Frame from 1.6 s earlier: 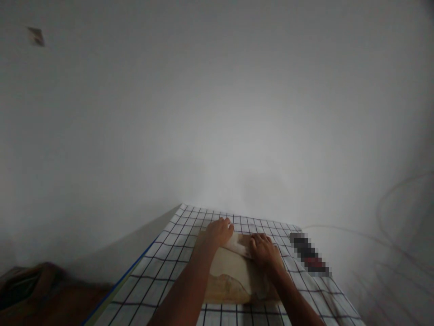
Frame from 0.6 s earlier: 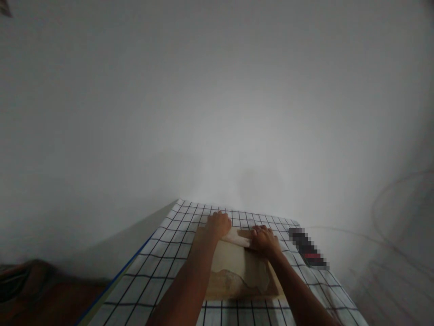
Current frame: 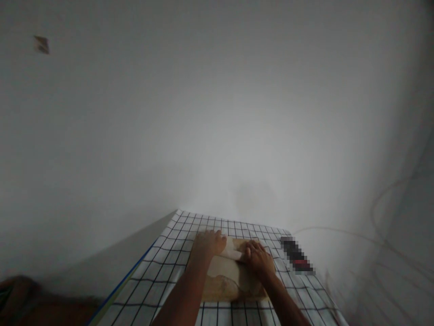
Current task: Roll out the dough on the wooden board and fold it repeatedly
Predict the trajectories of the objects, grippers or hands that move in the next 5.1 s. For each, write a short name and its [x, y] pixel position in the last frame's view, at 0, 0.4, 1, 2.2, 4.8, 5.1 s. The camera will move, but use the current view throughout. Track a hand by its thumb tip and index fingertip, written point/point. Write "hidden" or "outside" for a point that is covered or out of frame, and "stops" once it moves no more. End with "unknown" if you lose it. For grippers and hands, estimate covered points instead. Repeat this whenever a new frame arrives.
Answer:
wooden rolling pin: [232, 254] [234, 257] [233, 261] [233, 269] [235, 266] [234, 271]
right hand: [249, 249]/[247, 245] [249, 254]/[246, 252] [245, 256]/[242, 250] [240, 256]/[239, 250] [244, 254]/[244, 254] [243, 257]/[244, 256]

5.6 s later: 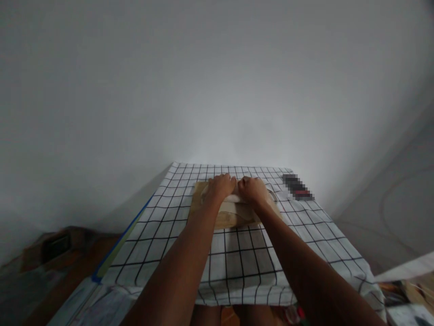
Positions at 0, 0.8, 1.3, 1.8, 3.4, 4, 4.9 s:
wooden rolling pin: [235, 198] [236, 196] [235, 202] [237, 214] [233, 188] [235, 208] [236, 207]
left hand: [235, 177]/[230, 181] [231, 177]/[229, 177] [233, 185]/[228, 182] [232, 199]/[231, 191] [231, 169]/[230, 174] [230, 199]/[231, 191] [233, 191]/[231, 181]
right hand: [242, 181]/[243, 185] [243, 183]/[245, 182] [244, 189]/[245, 190] [244, 201]/[244, 202] unknown

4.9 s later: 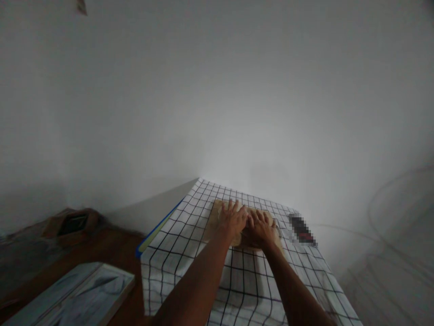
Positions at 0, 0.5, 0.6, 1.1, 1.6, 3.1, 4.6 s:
wooden rolling pin: [245, 231] [246, 214] [246, 213] [248, 213] [246, 216] [242, 233] [245, 212]
left hand: [246, 215]/[246, 207] [251, 198]/[247, 194] [251, 195]/[247, 192] [251, 194]/[246, 193] [249, 200]/[245, 198] [244, 218]/[243, 210] [249, 195]/[245, 198]
right hand: [250, 218]/[250, 211] [251, 201]/[254, 197] [252, 200]/[254, 196] [251, 201]/[251, 198] [251, 208]/[251, 205] [250, 221]/[252, 215] [254, 200]/[252, 198]

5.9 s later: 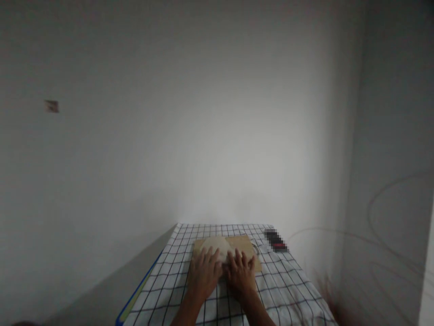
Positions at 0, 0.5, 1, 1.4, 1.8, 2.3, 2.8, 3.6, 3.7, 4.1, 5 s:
wooden rolling pin: [224, 268] [224, 267] [226, 257] [228, 249] [230, 243] [229, 246] [226, 259] [252, 239] [257, 235] [261, 236] [264, 235]
flat sheet of pale dough: [220, 251] [220, 251] [220, 251] [220, 251] [220, 251] [220, 251] [220, 251] [220, 251] [220, 251] [224, 250] [234, 208]
left hand: [218, 265]/[220, 251] [217, 270]/[219, 255] [222, 250]/[223, 240] [225, 238]/[223, 231] [229, 227]/[226, 224] [227, 234]/[224, 230] [223, 249]/[223, 243] [196, 256]/[197, 249] [197, 251]/[198, 244] [217, 237]/[210, 241] [229, 211]/[229, 212]
right hand: [226, 266]/[229, 252] [226, 270]/[228, 256] [228, 247]/[229, 241] [229, 238]/[232, 234] [233, 229]/[233, 225] [234, 235]/[235, 234] [233, 250]/[234, 244] [256, 247]/[255, 250] [260, 242]/[259, 248] [262, 240]/[260, 248] [266, 239]/[263, 249]

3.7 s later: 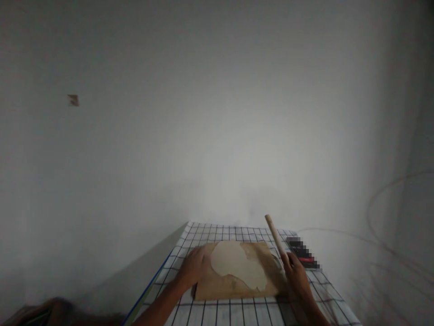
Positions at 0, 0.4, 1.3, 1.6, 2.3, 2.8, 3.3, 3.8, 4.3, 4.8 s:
wooden rolling pin: [279, 244] [284, 246] [290, 246] [289, 245] stops
flat sheet of pale dough: [235, 264] [240, 262] [254, 214] [250, 268] [249, 269] [246, 266] [245, 265] [244, 265] [243, 264] [251, 265]
left hand: [208, 256]/[210, 248] [231, 241]/[223, 245] [247, 215]/[246, 215] [240, 265]/[242, 256] [251, 268]/[253, 253] [251, 307]/[256, 274] unknown
right hand: [284, 255]/[281, 260] [287, 253]/[283, 260] [292, 253]/[288, 263] stops

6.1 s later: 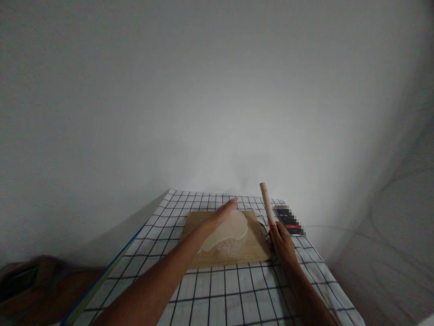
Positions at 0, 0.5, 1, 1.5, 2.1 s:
wooden rolling pin: [270, 215] [250, 231] [235, 231] [237, 235] [237, 243]
left hand: [237, 209]/[238, 203] [243, 220]/[247, 217] [226, 216]/[226, 212] [227, 220]/[227, 212] [226, 231]/[228, 217]
right hand: [273, 224]/[269, 232] [262, 231]/[265, 240] [247, 219]/[245, 220] [249, 225]/[245, 219] [251, 242]/[248, 230]

